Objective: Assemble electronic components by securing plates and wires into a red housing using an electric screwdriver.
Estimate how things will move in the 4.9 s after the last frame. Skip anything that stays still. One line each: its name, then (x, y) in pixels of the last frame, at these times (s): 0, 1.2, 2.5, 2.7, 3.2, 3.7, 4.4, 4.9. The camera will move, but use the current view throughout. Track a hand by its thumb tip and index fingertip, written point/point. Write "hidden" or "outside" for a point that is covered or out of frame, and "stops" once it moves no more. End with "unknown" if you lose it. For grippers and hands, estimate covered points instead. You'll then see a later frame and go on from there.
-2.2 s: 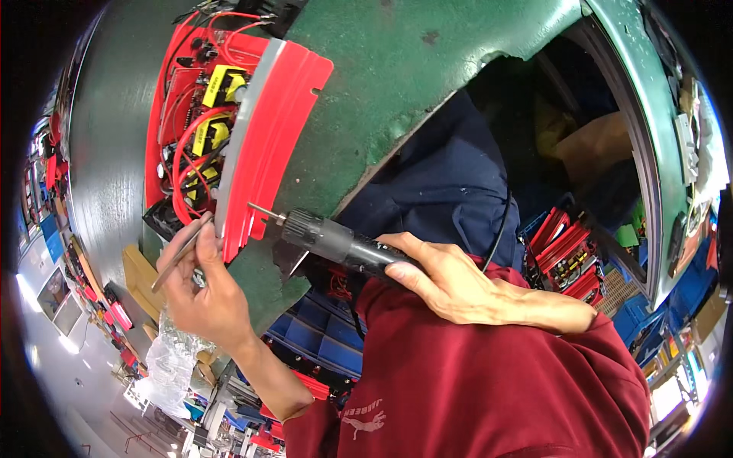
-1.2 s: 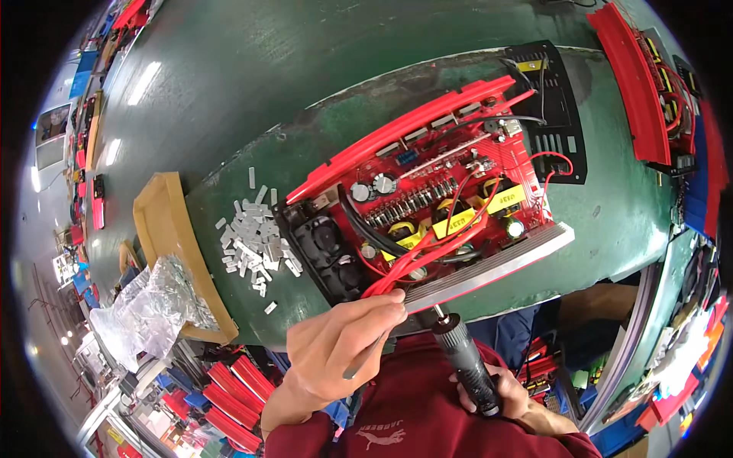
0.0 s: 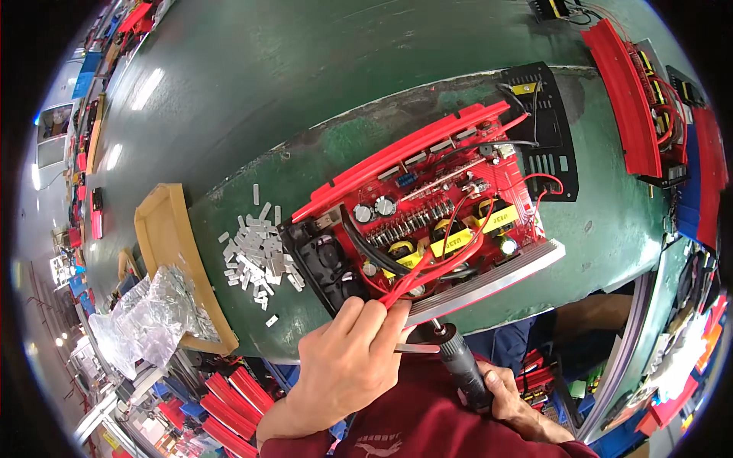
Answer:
red inverter housing with circuit board: (418, 218) (435, 216) stops
black electric screwdriver: (460, 364) (613, 184) (625, 206) (625, 206) (625, 206) (542, 317) (464, 346) (477, 351)
metal tweezers: (410, 348) hidden (371, 381) (398, 339) (353, 315) (350, 304) (349, 295) (351, 286)
small metal plate: hidden hidden (476, 323) (485, 323) (433, 294) hidden hidden hidden
left hand: (394, 333)/(399, 303) (252, 298)/(249, 295) (367, 381)/(411, 344) (422, 348)/(409, 309) (371, 312)/(366, 300) (375, 287)/(374, 283) (382, 273)/(370, 259) (385, 271)/(374, 258)
right hand: (493, 374)/(455, 367) (621, 274)/(631, 250) (484, 333)/(475, 317) (499, 326)/(489, 307) (583, 268)/(611, 248) (511, 364)/(529, 331) (466, 379)/(471, 346) (500, 358)/(467, 346)

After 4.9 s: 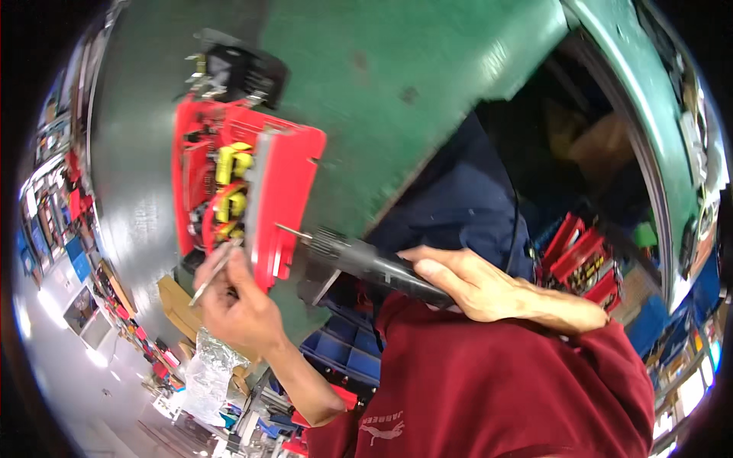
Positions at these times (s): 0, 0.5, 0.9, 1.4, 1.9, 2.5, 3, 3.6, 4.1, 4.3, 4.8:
red inverter housing with circuit board: (240, 189) (240, 189) (240, 189) (240, 189) (237, 186) (247, 191) (288, 180) (297, 135) (287, 136) (278, 134) (263, 145)
black electric screwdriver: (378, 267) (414, 269) (423, 267) (412, 268) (412, 265) (417, 274) (432, 238) (392, 7) outside stops
metal tweezers: (214, 274) (252, 280) (264, 293) (263, 297) (280, 269) (298, 272) (214, 213) (238, 249) (259, 277) (268, 287) (237, 296)
left hand: (231, 250)/(224, 247) (266, 252)/(242, 249) (275, 256)/(254, 253) (275, 258)/(253, 252) (278, 266)/(257, 245) (293, 259)/(270, 235) (205, 193)/(202, 211) (261, 208)/(312, 226) (241, 248)/(222, 256) (258, 259)/(248, 271) (228, 285)/(217, 283)
right hand: (419, 262)/(396, 263) (461, 248)/(445, 292) (470, 246)/(446, 289) (461, 269)/(443, 291) (459, 271)/(441, 287) (447, 259)/(415, 299) (475, 264)/(456, 229) (435, 141)/(403, 90) (405, 165)/(350, 168) (385, 120)/(332, 134) (347, 142)/(305, 156)

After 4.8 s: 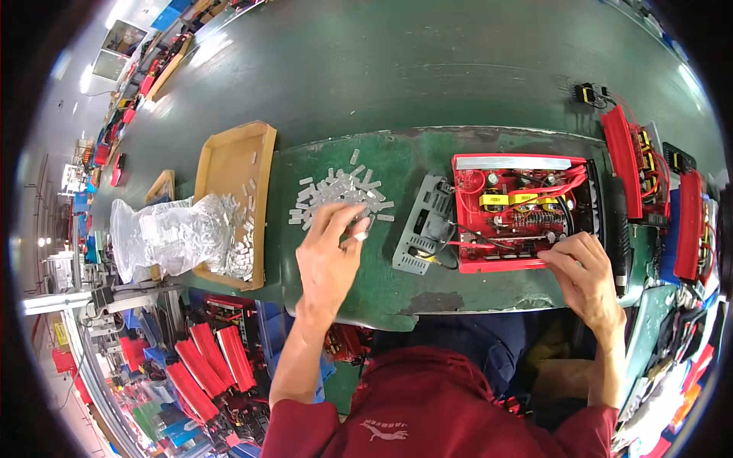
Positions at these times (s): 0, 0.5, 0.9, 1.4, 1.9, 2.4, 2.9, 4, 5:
black electric screwdriver: (620, 235) (620, 235) (620, 235) (620, 235) (620, 235) (620, 235) (618, 243) (481, 323) (493, 336)
metal tweezers: (353, 238) (326, 263) (309, 280) (291, 305) (326, 295) (325, 292) (450, 249) (445, 214) (468, 256)
small metal plate: hidden hidden hidden hidden (372, 294) (378, 294) (507, 252) hidden hidden
left hand: (357, 223)/(352, 210) (324, 271)/(319, 256) (326, 275)/(320, 260) (245, 293)/(290, 291) (325, 295)/(327, 288) (329, 289)/(329, 284) (465, 252)/(462, 241) (457, 212)/(448, 198) (478, 255)/(484, 244)
right hand: (553, 268)/(547, 256) (543, 293)/(540, 287) (380, 327)/(372, 309) (342, 303)/(345, 295) (386, 301)/(386, 293) (425, 315)/(423, 304) (601, 276)/(633, 261) (471, 362)/(482, 335) (518, 350)/(471, 353)

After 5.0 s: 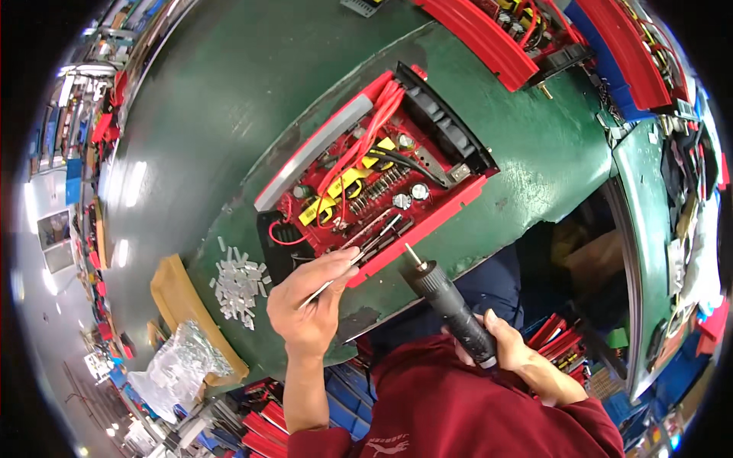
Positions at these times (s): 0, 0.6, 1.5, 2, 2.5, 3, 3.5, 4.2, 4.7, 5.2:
black electric screwdriver: (449, 311) (456, 315) (461, 316) (547, 248) (577, 158) (505, 130) (505, 130) (510, 125) (476, 293) (414, 320)
metal tweezers: (330, 282) (310, 314) (401, 313) (263, 328) (296, 347) (344, 369) (321, 302) (289, 301) (267, 295) (264, 300)
small metal plate: hidden hidden hidden hidden hidden (370, 329) (390, 278) (352, 256) (315, 247) hidden
left hand: (346, 269)/(336, 261) (343, 281)/(340, 273) (374, 280)/(380, 242) (254, 305)/(246, 299) (234, 318)/(228, 316) (340, 352)/(356, 331) (327, 305)/(321, 287) (302, 295)/(290, 286) (277, 284)/(266, 277) (278, 282)/(263, 276)
right hand: (489, 308)/(444, 335) (484, 338)/(452, 334) (493, 319)/(458, 330) (568, 269)/(537, 259) (569, 192)/(575, 178) (385, 328)/(372, 311) (405, 275)/(396, 260) (535, 164)/(558, 131) (470, 347)/(475, 314) (441, 348)/(437, 322)

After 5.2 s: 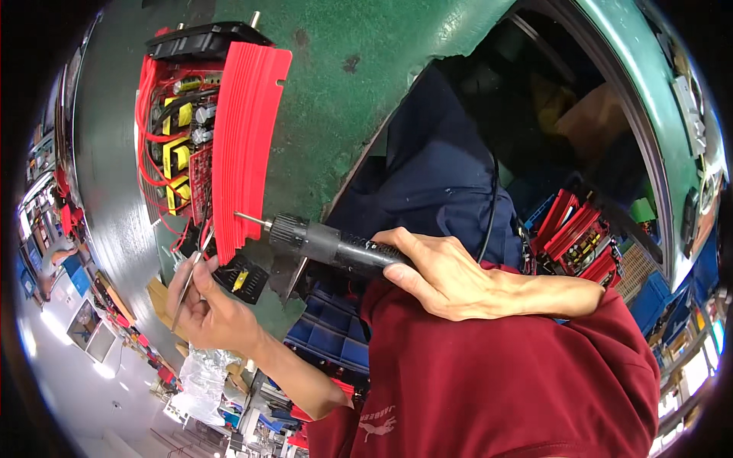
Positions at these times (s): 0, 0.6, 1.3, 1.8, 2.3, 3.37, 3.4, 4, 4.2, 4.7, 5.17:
red inverter housing with circuit board: (208, 143) (208, 143) (208, 143) (208, 143) (220, 127) (92, 119) (91, 149) (91, 149) (91, 149) (84, 173) (96, 261)
red inverter housing with circuit board: hidden hidden hidden hidden hidden hidden hidden outside (216, 7) (226, 73) (226, 73)
black electric screwdriver: (340, 248) (346, 248) (379, 238) (383, 244) (387, 244) (406, 201) (409, 196) (456, 161) (489, 132) outside outside
metal tweezers: (188, 286) (193, 273) (213, 284) (243, 253) (280, 251) hidden hidden outside (192, 56) (130, 171) (125, 189)
left hand: (190, 264)/(180, 265) (196, 264)/(188, 261) (221, 251)/(205, 252) (238, 263)/(212, 241) (253, 257)/(232, 223) (77, 94)/(96, 106) (108, 51)/(131, 69) outside (196, 60)/(219, 81) (125, 164)/(153, 174) (121, 185)/(144, 204)
right hand: (385, 273)/(379, 240) (388, 250)/(371, 250) (418, 233)/(395, 253) (423, 241)/(404, 261) (418, 239)/(404, 262) (440, 204)/(416, 199) (443, 200)/(418, 199) (510, 190)/(462, 174) (535, 164)/(478, 161) (518, 10)/(473, 39) outside

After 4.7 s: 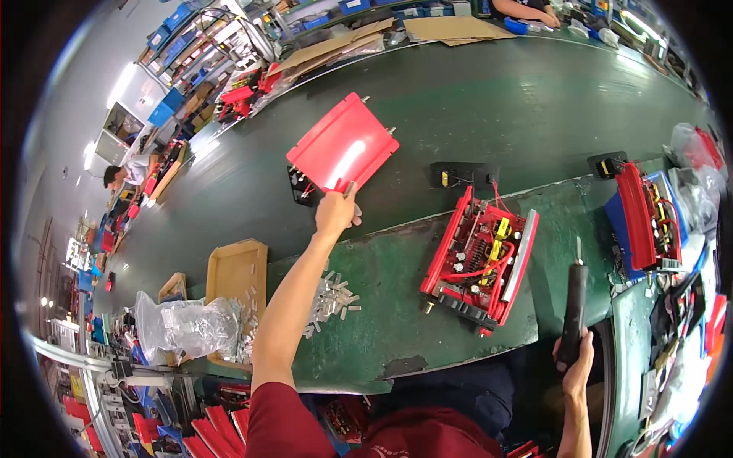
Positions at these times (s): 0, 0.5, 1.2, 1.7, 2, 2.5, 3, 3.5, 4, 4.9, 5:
red inverter housing with circuit board: (342, 147) (286, 199) stops
red inverter housing with circuit board: (481, 259) (481, 259) (424, 297) (418, 300) (421, 298) (430, 293) stops
black electric screwdriver: (574, 313) (566, 243) (573, 260) stops
metal tweezers: (348, 191) (339, 196) (366, 340) (383, 341) (367, 342) (307, 334) (354, 338) (419, 340) (420, 360) (428, 330) (414, 329)
left hand: (354, 185)/(354, 215) (345, 193)/(331, 219) (388, 339)/(368, 326) (396, 337)/(374, 322) (381, 339)/(363, 322) (316, 329)/(307, 328) (341, 343)/(337, 343) (441, 338)/(443, 339) (412, 341)/(438, 340) (436, 333)/(431, 324) (424, 329)/(419, 322)
right hand: (587, 332)/(562, 333) (559, 277)/(565, 246) (457, 340)/(450, 321) (446, 342)/(439, 326) (452, 339)/(442, 323) (531, 295)/(534, 276) (480, 341)/(476, 326) (453, 342)/(452, 323) (472, 340)/(465, 335) (483, 343)/(480, 331) (523, 325)/(529, 310)

